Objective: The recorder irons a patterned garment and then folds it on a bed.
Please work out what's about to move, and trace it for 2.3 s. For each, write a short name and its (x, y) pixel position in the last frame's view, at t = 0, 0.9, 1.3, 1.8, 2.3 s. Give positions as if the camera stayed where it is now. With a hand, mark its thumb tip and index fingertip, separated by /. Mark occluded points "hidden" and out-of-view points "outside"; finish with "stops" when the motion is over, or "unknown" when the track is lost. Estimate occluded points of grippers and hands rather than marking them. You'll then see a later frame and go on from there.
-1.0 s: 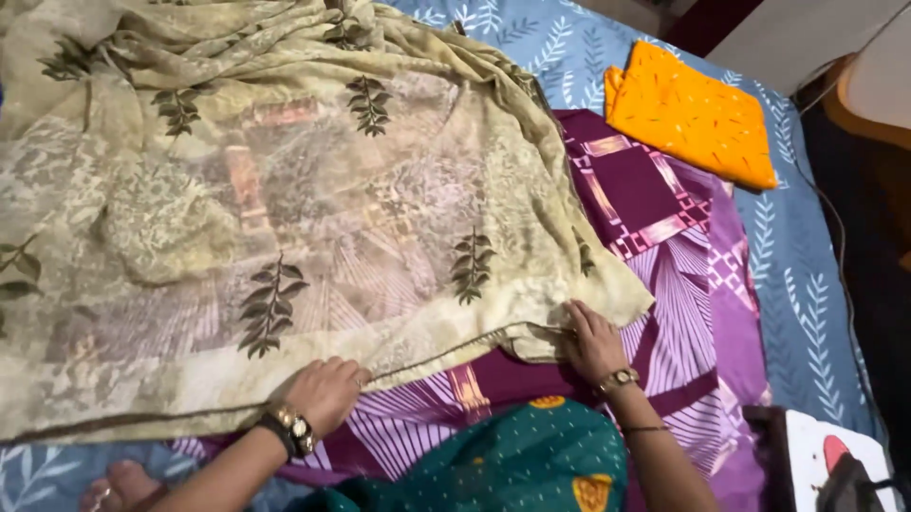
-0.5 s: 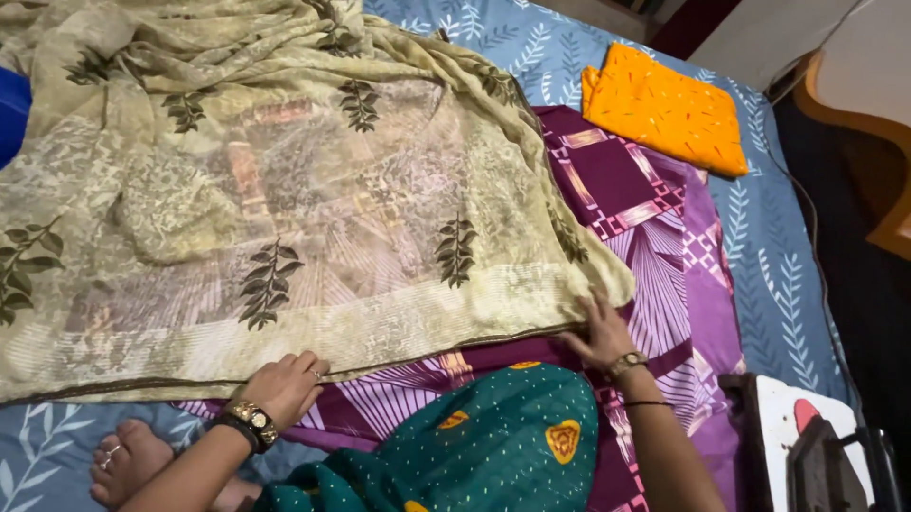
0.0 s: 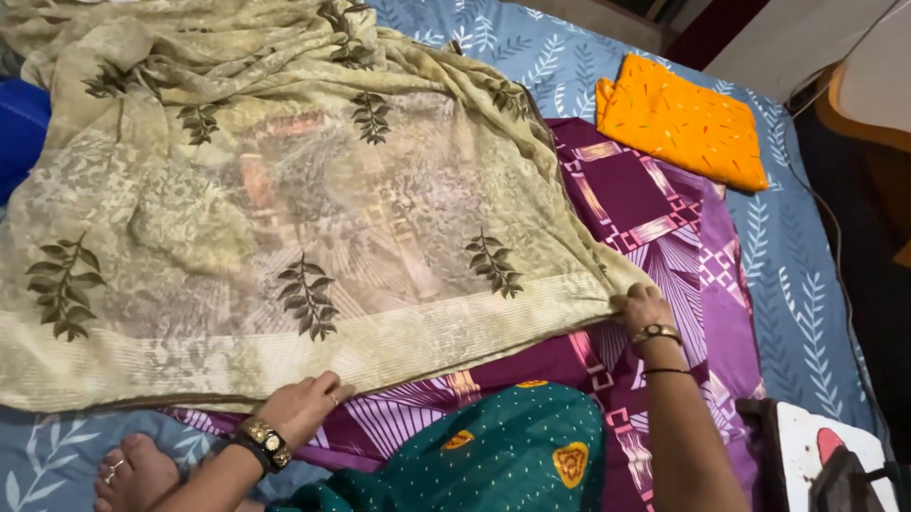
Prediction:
beige leaf-print garment: (313, 213) (302, 219) (324, 213) (350, 204) (357, 200)
left hand: (323, 404)/(348, 389) (176, 360)/(154, 343) (75, 267)/(11, 271) (267, 234)/(268, 225) (233, 262)/(233, 240)
right hand: (613, 319)/(609, 301) (347, 384)/(374, 319) (341, 394)/(389, 314) (339, 403)/(388, 316) (339, 404)/(388, 314)

